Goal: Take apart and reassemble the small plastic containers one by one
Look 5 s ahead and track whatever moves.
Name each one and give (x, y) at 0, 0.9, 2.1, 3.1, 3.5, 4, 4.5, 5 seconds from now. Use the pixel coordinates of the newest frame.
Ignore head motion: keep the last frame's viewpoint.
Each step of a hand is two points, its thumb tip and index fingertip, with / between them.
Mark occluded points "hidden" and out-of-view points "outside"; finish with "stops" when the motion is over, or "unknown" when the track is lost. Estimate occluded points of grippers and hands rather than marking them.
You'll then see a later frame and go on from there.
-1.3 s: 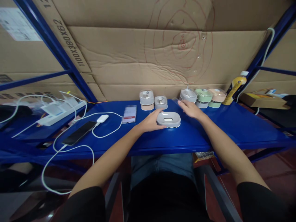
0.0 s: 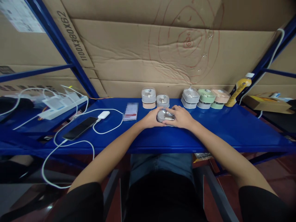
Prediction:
gray oval container body: (166, 117) (169, 117) (177, 107) (175, 101) stops
clear plastic lid: (166, 114) (170, 114) (177, 105) (175, 99) stops
gray oval container body: (163, 101) (163, 101) (162, 108) (162, 110) (163, 112) (168, 116) (173, 119) (174, 119)
clear plastic lid: (163, 99) (163, 99) (162, 106) (162, 107) (163, 109) (169, 114) (175, 111) (190, 105)
left hand: (166, 126)/(166, 108) (166, 124)/(165, 108) (167, 117)/(168, 107) (165, 116)/(166, 109) (166, 119)/(163, 108) (170, 129)/(168, 105) (168, 127)/(169, 105) (167, 130)/(170, 114)
right hand: (163, 123)/(164, 109) (171, 125)/(167, 109) (180, 113)/(182, 111) (173, 111)/(167, 107) (170, 116)/(166, 104) (169, 127)/(165, 106) (172, 121)/(172, 107) (181, 104)/(183, 106)

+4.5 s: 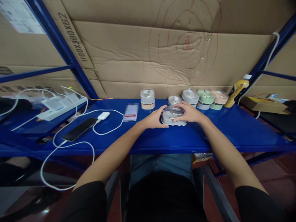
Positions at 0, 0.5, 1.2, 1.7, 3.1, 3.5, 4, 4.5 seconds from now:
gray oval container body: (173, 120) (174, 120) (174, 119) (167, 110) (171, 120) (169, 118) (167, 118) (166, 117)
clear plastic lid: (174, 112) (190, 106) (191, 110) (191, 110) (172, 115) (169, 114) (168, 115) (166, 114)
left hand: (168, 128)/(169, 106) (167, 130)/(169, 115) (171, 126)/(174, 120) (166, 114)/(165, 113) (170, 129)/(167, 105) (169, 127)/(167, 108) stops
right hand: (172, 122)/(172, 108) (180, 105)/(183, 106) (182, 107)/(187, 112) (182, 106)/(188, 113) (168, 122)/(170, 111) (165, 122)/(167, 111) (164, 123)/(166, 111) (163, 123)/(164, 110)

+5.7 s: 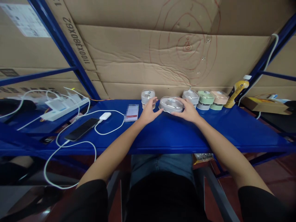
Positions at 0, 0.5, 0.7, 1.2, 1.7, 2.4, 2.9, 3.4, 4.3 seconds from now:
gray oval container body: (172, 106) (177, 100) (177, 100) (177, 100) (177, 99) (176, 97) (176, 97) (175, 97) (177, 98)
clear plastic lid: (172, 103) (177, 98) (177, 97) (177, 97) (177, 96) (176, 94) (176, 94) (175, 94) (177, 95)
left hand: (162, 110)/(158, 98) (150, 108)/(153, 95) (149, 105)/(153, 95) (150, 105)/(154, 96) (150, 105)/(155, 96) (150, 106)/(154, 97) (149, 106)/(154, 97) (153, 106)/(154, 96) (170, 101)/(173, 94)
right hand: (171, 114)/(174, 99) (174, 103)/(185, 96) (174, 103)/(185, 97) (173, 104)/(184, 96) (172, 104)/(183, 95) (173, 98)/(182, 95) (176, 97)/(179, 95) (176, 97)/(177, 95) (177, 102)/(180, 95)

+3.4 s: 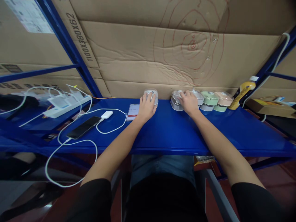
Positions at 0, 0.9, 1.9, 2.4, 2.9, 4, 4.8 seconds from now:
gray oval container body: (151, 97) (151, 97) (151, 97) (151, 97) (151, 97) hidden (165, 101)
clear plastic lid: (151, 93) (151, 93) (151, 93) (151, 93) (151, 93) hidden (165, 98)
left hand: (155, 106)/(156, 95) (173, 101)/(176, 93) (177, 101)/(178, 93) (177, 101)/(178, 95) (177, 102)/(178, 95) (163, 97)/(160, 88) (167, 106)/(164, 94)
right hand: (179, 97)/(180, 95) (180, 102)/(183, 95) (179, 106)/(184, 101) (178, 104)/(183, 101) (178, 105)/(184, 102) (182, 103)/(188, 100) (179, 106)/(181, 106)

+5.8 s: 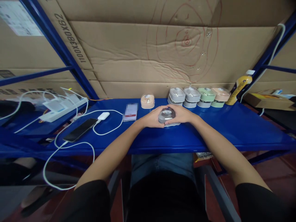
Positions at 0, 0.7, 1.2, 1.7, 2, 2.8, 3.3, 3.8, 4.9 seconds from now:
gray oval container body: (168, 118) (169, 117) (169, 116) (164, 108) (162, 109) (170, 117) (169, 116) (167, 116) (159, 115)
clear plastic lid: (167, 113) (185, 106) (184, 107) (186, 106) (185, 106) (181, 102) (168, 111) (167, 113) (159, 111)
left hand: (164, 126)/(169, 108) (163, 124)/(169, 110) (168, 123)/(170, 117) (163, 113)/(162, 112) (163, 113)/(160, 113) (169, 127)/(169, 109) (168, 126)/(163, 102) (168, 126)/(164, 104) (159, 126)/(153, 109)
right hand: (165, 125)/(163, 110) (175, 106)/(179, 108) (176, 104)/(180, 109) (178, 101)/(182, 107) (176, 103)/(180, 108) (174, 105)/(177, 100) (167, 121)/(167, 107) (165, 123)/(165, 107) (164, 121)/(167, 121)

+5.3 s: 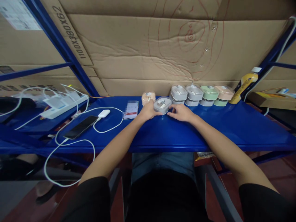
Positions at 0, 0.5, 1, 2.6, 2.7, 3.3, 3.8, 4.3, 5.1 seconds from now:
gray oval container body: (162, 105) (163, 101) stops
clear plastic lid: (162, 103) (163, 97) stops
peach oval container body: (148, 98) (148, 98) (152, 98) (176, 120) (174, 119) (172, 115) (170, 113) (164, 109) (172, 117)
clear plastic lid: (148, 96) (148, 96) (152, 96) (174, 114) (173, 112) (190, 109) (191, 110) stops
left hand: (163, 115)/(156, 104) (165, 111)/(160, 98) (155, 103)/(155, 93) (173, 131)/(174, 105) (172, 128)/(172, 102) (170, 122)/(173, 116) (169, 116)/(169, 115) (164, 114)/(161, 113) (167, 125)/(170, 112)
right hand: (167, 114)/(167, 111) (169, 112)/(170, 105) (169, 113)/(170, 109) (173, 125)/(167, 108) (172, 122)/(167, 106) (180, 107)/(186, 104) (180, 108)/(187, 106) (182, 116)/(185, 106) (183, 114)/(186, 104)

